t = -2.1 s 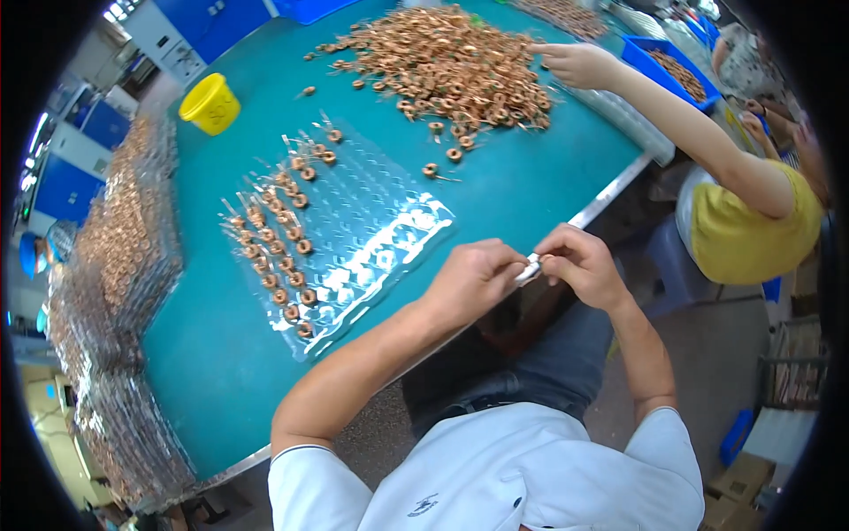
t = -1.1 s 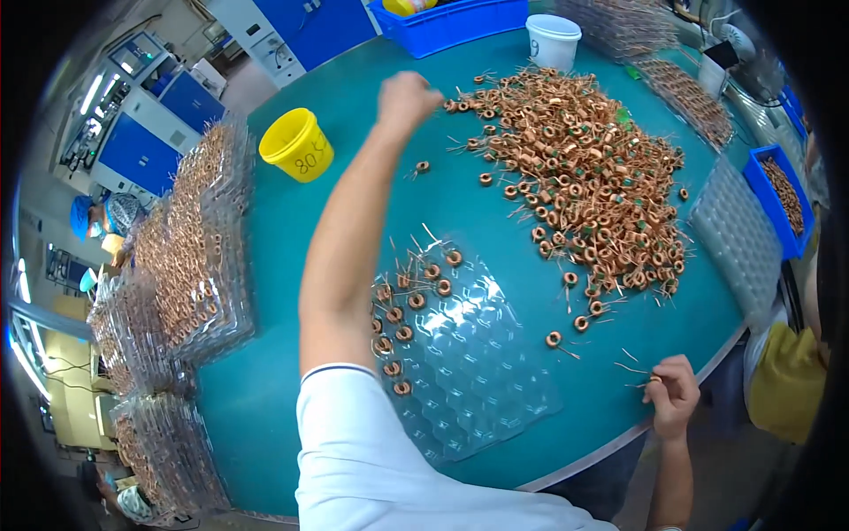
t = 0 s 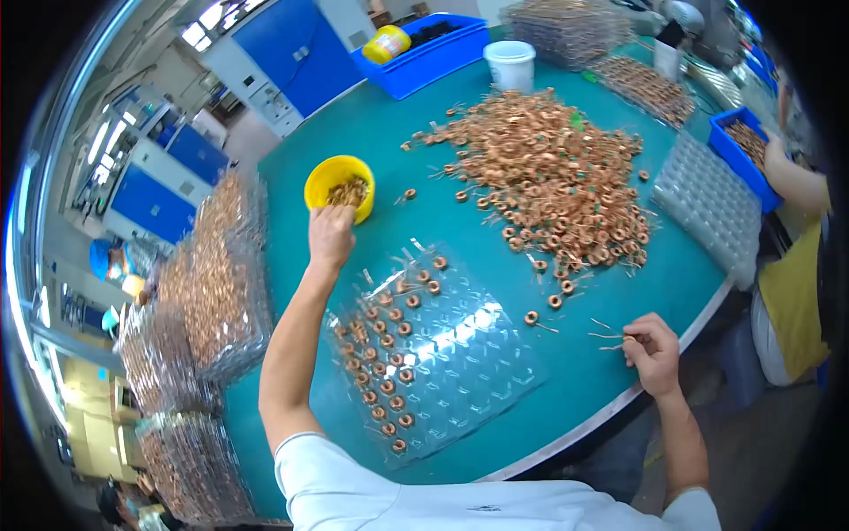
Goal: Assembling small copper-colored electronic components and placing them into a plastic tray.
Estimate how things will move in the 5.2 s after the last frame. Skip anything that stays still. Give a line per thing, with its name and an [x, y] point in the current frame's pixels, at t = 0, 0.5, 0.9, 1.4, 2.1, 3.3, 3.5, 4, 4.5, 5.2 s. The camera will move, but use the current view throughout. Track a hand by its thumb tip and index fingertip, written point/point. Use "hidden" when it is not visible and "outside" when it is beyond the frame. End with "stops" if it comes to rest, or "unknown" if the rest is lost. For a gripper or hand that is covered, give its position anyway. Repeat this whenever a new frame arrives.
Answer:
yellow plastic bucket: [341, 190] [402, 175] [451, 147] [624, 76] [647, 120] [644, 131] stops
copper ring coil with wire leads: [629, 340] [619, 332] [610, 331] [611, 337] [613, 334] [633, 405] [641, 405] [595, 441] [596, 452] [593, 427]
left hand: [346, 222]/[350, 219] [410, 193]/[402, 186] [463, 168]/[455, 161] [633, 93]/[630, 90] [648, 132]/[657, 110] [628, 407]/[623, 398] [645, 432]/[641, 401] [605, 459]/[609, 448] [601, 467]/[598, 461] [596, 445]/[602, 430]
right hand: [626, 341]/[626, 332] [628, 334]/[627, 328] [629, 336]/[631, 329] [638, 336]/[644, 329] [641, 329]/[646, 321] [631, 421]/[646, 411] [637, 422]/[654, 413] [626, 437]/[619, 422] [604, 449]/[604, 447] [592, 456]/[604, 433]

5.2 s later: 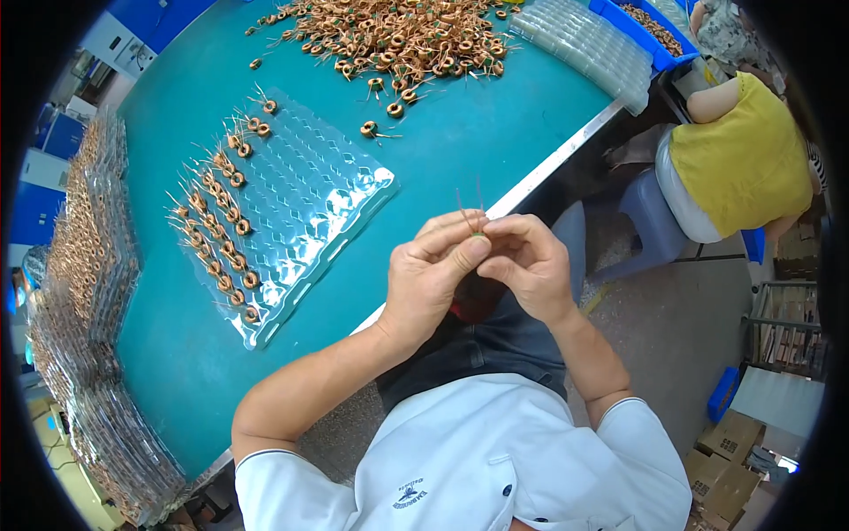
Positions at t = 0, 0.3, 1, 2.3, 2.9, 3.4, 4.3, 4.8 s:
copper ring coil with wire leads: [478, 236] [485, 237] [493, 223] [280, 113] stops
copper ring coil with wire leads: [369, 129] [369, 129] [369, 129] [379, 133] [484, 204] [507, 253] [527, 236] [526, 237]
left hand: [482, 241]/[487, 227] [465, 234]/[470, 220] [467, 222]/[471, 215] [503, 280]/[505, 272] [464, 211]/[473, 220] [488, 245]/[485, 242] [503, 246]/[506, 240] [490, 235]/[489, 248]
right hand: [484, 262]/[490, 228] [490, 246]/[489, 224] [494, 228]/[492, 217] [383, 142]/[374, 133] [480, 220]/[472, 201] [511, 278]/[499, 254] [515, 262]/[528, 226] [515, 254]/[530, 231]

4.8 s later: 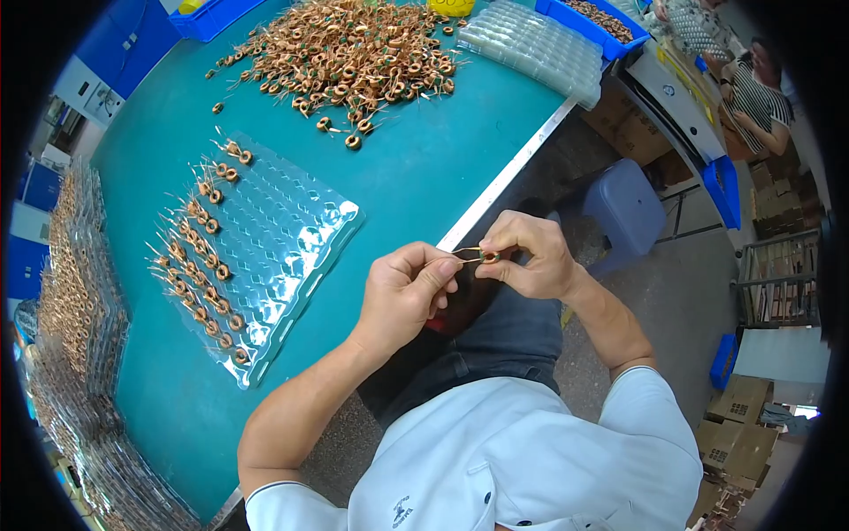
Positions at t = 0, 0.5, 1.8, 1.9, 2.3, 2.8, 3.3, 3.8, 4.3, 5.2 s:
copper ring coil with wire leads: [488, 255] [466, 272] [481, 250] [481, 259] [481, 262] [484, 260] [477, 266] [470, 275] [468, 278] [444, 264]
left hand: [453, 260]/[455, 271] [442, 275]/[436, 278] [459, 282]/[446, 244] [462, 280]/[457, 254] [455, 271]/[450, 265] [456, 270]/[451, 266] [454, 273]/[447, 264] [452, 273]/[444, 270] [444, 284]/[444, 285] [448, 269]/[447, 249]
right hand: [480, 273]/[490, 250] [464, 286]/[477, 271] [482, 243]/[483, 252] [480, 244]/[482, 257] [476, 272]/[472, 252] [471, 277]/[478, 252] [467, 281]/[473, 263] [459, 289]/[465, 268] [463, 284]/[459, 272] [460, 280]/[460, 254]

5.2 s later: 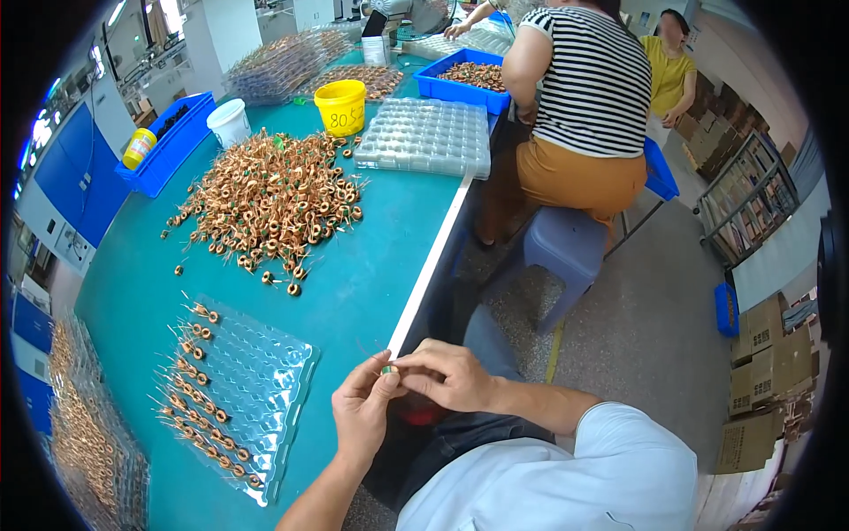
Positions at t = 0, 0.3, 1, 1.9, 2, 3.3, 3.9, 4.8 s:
copper ring coil with wire leads: [389, 370] [406, 381] [409, 384] [349, 350] [333, 343] [200, 337] stops
copper ring coil with wire leads: [268, 277] [268, 277] [268, 277] [268, 277] [268, 277] [242, 266] [369, 341] [404, 334]
left hand: [393, 373]/[390, 355] [410, 386]/[410, 376] [421, 387]/[415, 387] [394, 358]/[394, 349] [395, 358]/[394, 346] [395, 368]/[401, 358] [374, 362]/[377, 368] [388, 365]/[393, 356]
right hand: [406, 379]/[398, 359] [403, 365]/[396, 355] [411, 360]/[416, 360] [350, 330]/[354, 333] [335, 318]/[340, 323] [249, 264]/[241, 256] [377, 343]/[365, 336] [403, 343]/[390, 330]

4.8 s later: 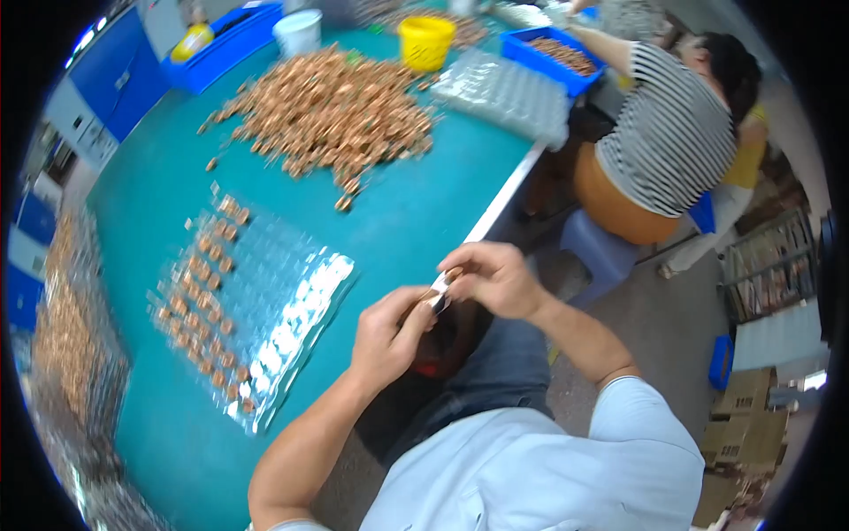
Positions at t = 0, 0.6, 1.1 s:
copper ring coil with wire leads: [452, 276] [435, 293] [450, 297]
left hand: [428, 305]/[435, 296] [424, 308]/[418, 289] [431, 315]/[433, 295]
right hand: [450, 285]/[440, 269] [433, 304]/[431, 286] [449, 302]/[446, 286]

